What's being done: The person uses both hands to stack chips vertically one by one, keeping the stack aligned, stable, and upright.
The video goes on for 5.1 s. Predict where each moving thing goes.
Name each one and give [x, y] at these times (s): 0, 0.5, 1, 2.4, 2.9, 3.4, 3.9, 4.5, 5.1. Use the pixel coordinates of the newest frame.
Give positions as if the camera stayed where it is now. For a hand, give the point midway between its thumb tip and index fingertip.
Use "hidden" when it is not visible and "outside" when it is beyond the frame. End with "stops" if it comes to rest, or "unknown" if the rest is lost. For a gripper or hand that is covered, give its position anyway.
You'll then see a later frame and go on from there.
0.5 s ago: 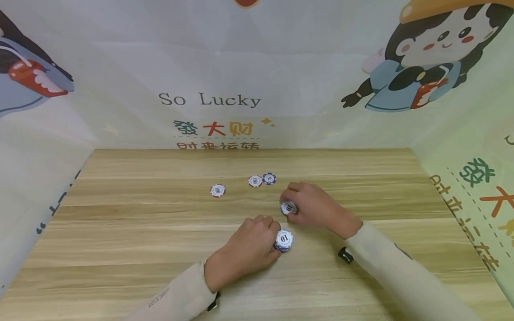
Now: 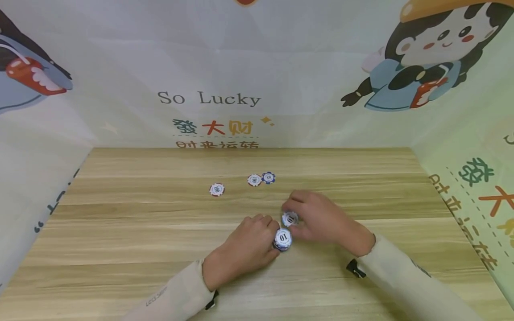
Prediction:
light blue and white poker chip: [290, 218] [287, 231] [284, 236] stops
dark blue poker chip: [268, 177] [268, 177] [268, 177] [268, 177] [268, 177] [268, 177] [269, 178] [271, 183] [275, 192]
right hand: [278, 215] [275, 226] [274, 231] [276, 209] [274, 195] [268, 180] [260, 177] [262, 180] [267, 190]

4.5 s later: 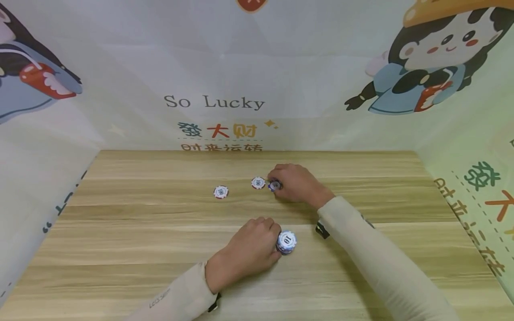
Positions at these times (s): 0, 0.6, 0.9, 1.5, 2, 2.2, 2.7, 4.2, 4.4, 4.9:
dark blue poker chip: [275, 185] [279, 194] [282, 198] [285, 207] [289, 220] [289, 226] [289, 236] stops
left hand: [271, 237] [271, 237] [271, 237] [271, 236] [271, 236] [270, 236] [271, 236] [267, 237] [264, 233] [261, 212]
right hand: [265, 183] [271, 192] [273, 195] [274, 202] [278, 215] [278, 220] [278, 229] [284, 235] [284, 235] [282, 238]

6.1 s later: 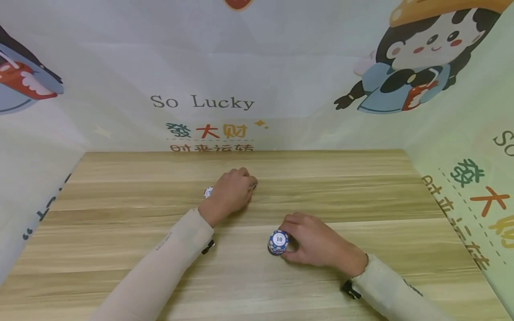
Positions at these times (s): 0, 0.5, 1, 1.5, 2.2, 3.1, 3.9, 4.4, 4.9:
white and red poker chip: [251, 186] [250, 190] [252, 199] [263, 218] [278, 236] stops
left hand: [249, 183] [243, 189] [247, 195] [261, 214] [273, 230] [275, 235] [252, 206] [230, 191] [214, 185]

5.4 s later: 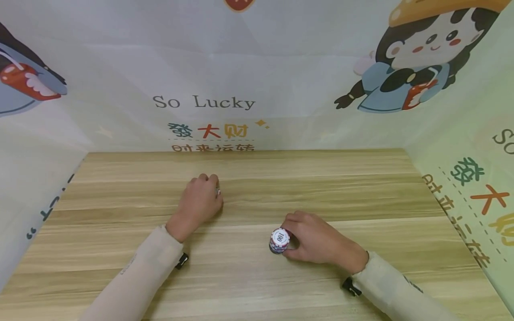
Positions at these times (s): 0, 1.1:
white and red poker chip: [218, 192] [254, 212]
left hand: [213, 189] [250, 208]

